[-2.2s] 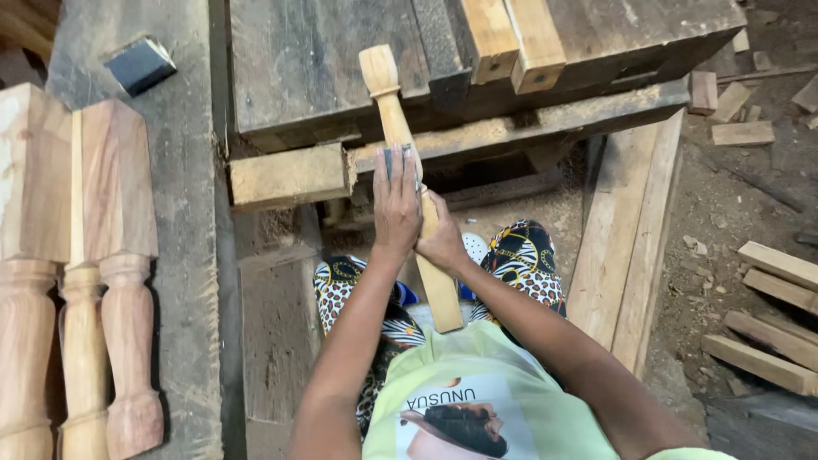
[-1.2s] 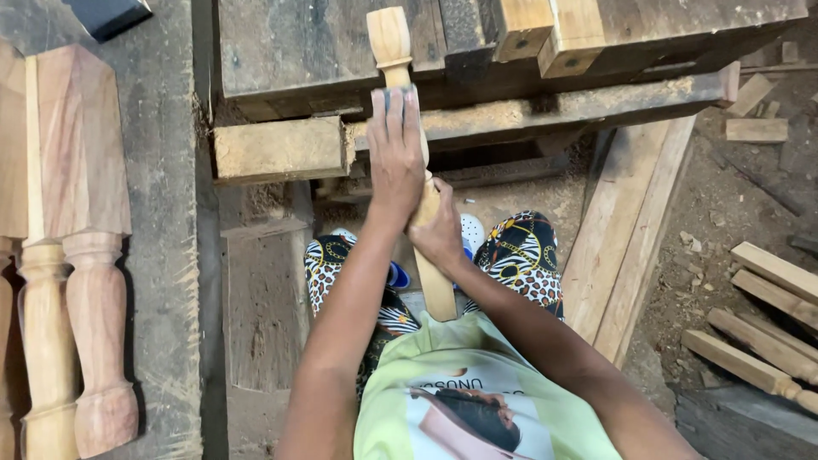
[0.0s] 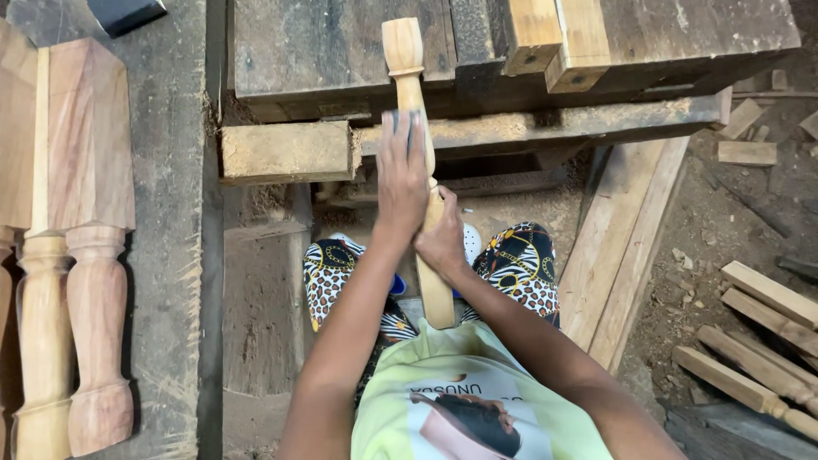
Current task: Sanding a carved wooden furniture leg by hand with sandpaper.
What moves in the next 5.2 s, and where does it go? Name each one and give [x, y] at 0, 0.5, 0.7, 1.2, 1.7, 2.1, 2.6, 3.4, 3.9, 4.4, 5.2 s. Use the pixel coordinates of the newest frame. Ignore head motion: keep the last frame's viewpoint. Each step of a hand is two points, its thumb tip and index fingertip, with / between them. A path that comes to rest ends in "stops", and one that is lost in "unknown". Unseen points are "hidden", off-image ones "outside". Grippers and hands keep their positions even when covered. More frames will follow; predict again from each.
small grey sandpaper piece: [401, 126] [400, 104] [405, 164] [399, 105] [410, 110] [408, 109] [411, 151] [403, 116] [408, 159] stops
left hand: [409, 151]/[421, 118] [406, 130]/[418, 94] [416, 185]/[422, 162] [409, 131]/[416, 99] [423, 161]/[411, 126] [442, 225]/[404, 180] [447, 232]/[384, 192] [446, 242]/[396, 206] stops
right hand: [411, 234]/[434, 188] [407, 228]/[433, 187] [417, 219]/[436, 189] [444, 204]/[462, 160] [396, 151]/[395, 103] [387, 151]/[395, 109] [389, 179]/[399, 144] [389, 135]/[392, 108] [391, 177]/[395, 152] [388, 185]/[391, 159] [389, 183]/[392, 160]

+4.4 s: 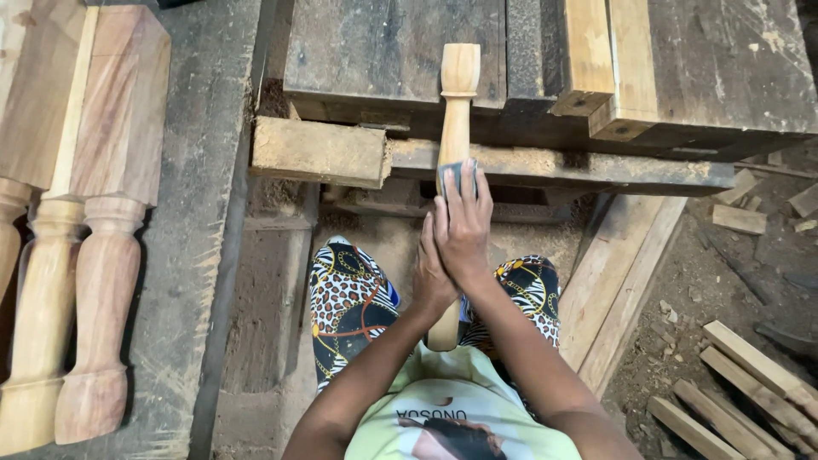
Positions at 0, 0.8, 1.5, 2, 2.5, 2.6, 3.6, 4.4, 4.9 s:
small grey sandpaper piece: [456, 178] [459, 177] [458, 147] [460, 185] [460, 158] [460, 169] [459, 123] [461, 172] [458, 163]
right hand: [436, 195]/[446, 171] [438, 193]/[447, 172] [439, 162]/[446, 139] [438, 199]/[448, 177] [440, 177]/[448, 153] [440, 186]/[448, 163] [441, 144]/[451, 114] [441, 190]/[450, 165] [437, 182]/[450, 154]

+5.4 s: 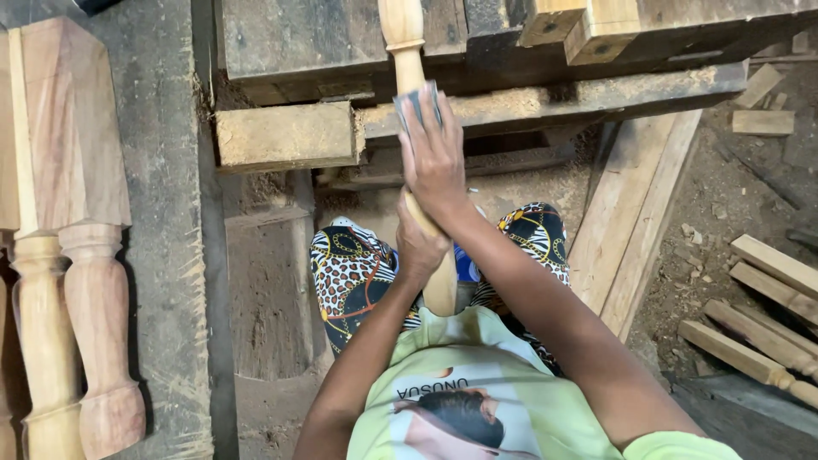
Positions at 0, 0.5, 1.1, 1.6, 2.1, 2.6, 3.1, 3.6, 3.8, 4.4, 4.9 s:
small grey sandpaper piece: [418, 106] [408, 79] [410, 73] [408, 73] [410, 96] [416, 119] [418, 132] [417, 137] [413, 136] [410, 139] [407, 139]
right hand: [403, 131]/[406, 98] [389, 101]/[393, 69] [395, 99]/[397, 64] [395, 100]/[396, 65] [396, 118]/[397, 86] [401, 146]/[403, 114] [400, 155]/[402, 126] [399, 160]/[400, 133] [397, 158]/[398, 132] stops

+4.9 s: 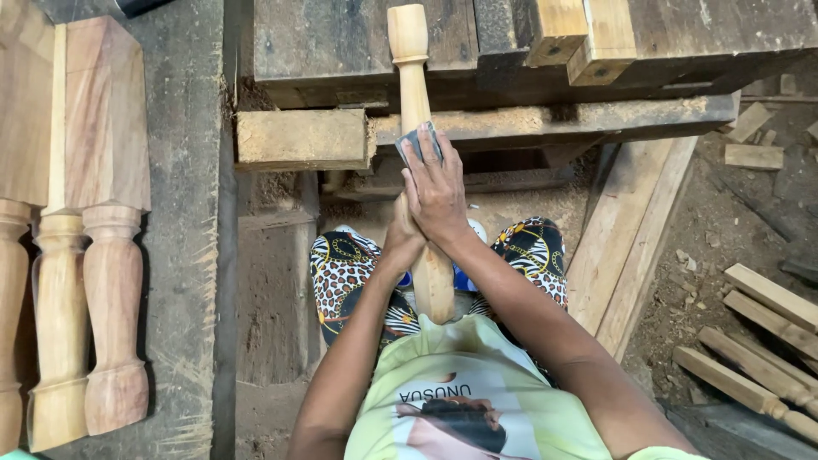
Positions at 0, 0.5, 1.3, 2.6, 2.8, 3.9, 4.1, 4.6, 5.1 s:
small grey sandpaper piece: [418, 146] [413, 150] [414, 133] [392, 95] [398, 120] [399, 97] [412, 150] [411, 137] [405, 102]
left hand: [448, 225]/[425, 200] [448, 229]/[397, 199] [450, 230]/[396, 201] [448, 229]/[391, 197] [449, 232]/[394, 199] [445, 231]/[390, 193] [443, 228]/[393, 196] [448, 231]/[391, 193] [444, 229]/[387, 193]
right hand: [405, 167]/[404, 142] [397, 171]/[399, 144] [395, 157]/[398, 127] [381, 118]/[374, 92] [388, 143]/[383, 118] [388, 121]/[383, 92] [399, 171]/[397, 146] [403, 158]/[402, 128] [390, 124]/[390, 95]

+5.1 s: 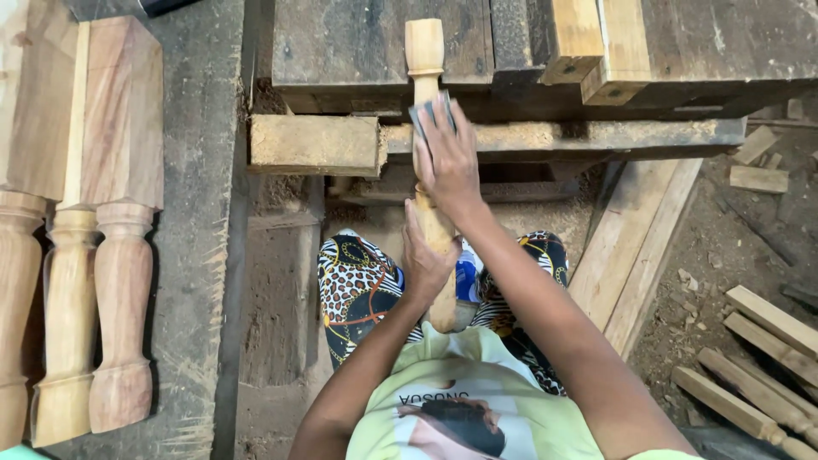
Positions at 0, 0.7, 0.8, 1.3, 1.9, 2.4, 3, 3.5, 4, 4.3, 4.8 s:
small grey sandpaper piece: [433, 115] [435, 160] [435, 161] [433, 156] [433, 164] [433, 101] [439, 137] [439, 145] [439, 166] [429, 99] [431, 131]
right hand: [417, 135]/[419, 107] [422, 180]/[424, 155] [423, 180]/[424, 156] [420, 176]/[420, 150] [421, 182]/[421, 157] [417, 123]/[418, 94] [419, 158]/[423, 131] [420, 164]/[425, 139] [420, 183]/[425, 158] [409, 118]/[414, 90] [411, 147]/[412, 123]

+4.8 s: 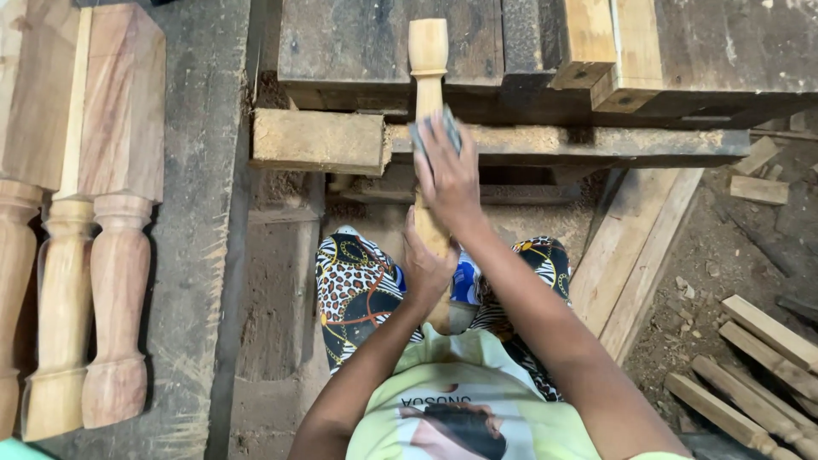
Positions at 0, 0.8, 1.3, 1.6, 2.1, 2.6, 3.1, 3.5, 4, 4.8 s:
small grey sandpaper piece: [435, 132] [432, 103] [433, 114] [436, 153] [434, 119] [435, 97] [452, 164] [457, 169] [453, 96] [451, 158]
left hand: [456, 244]/[414, 209] [453, 243]/[414, 209] [456, 243]/[415, 212] [459, 246]/[417, 213] [450, 246]/[411, 213] [451, 241]/[410, 210] [455, 247]/[433, 213] [464, 256]/[421, 209] stops
right hand: [414, 147]/[416, 122] [413, 120]/[415, 93] [413, 130]/[417, 106] [418, 172]/[421, 144] [415, 136]/[421, 109] [411, 115]/[419, 86] [432, 179]/[440, 155] [435, 185]/[443, 162] [431, 114]/[439, 87] [432, 175]/[438, 151]

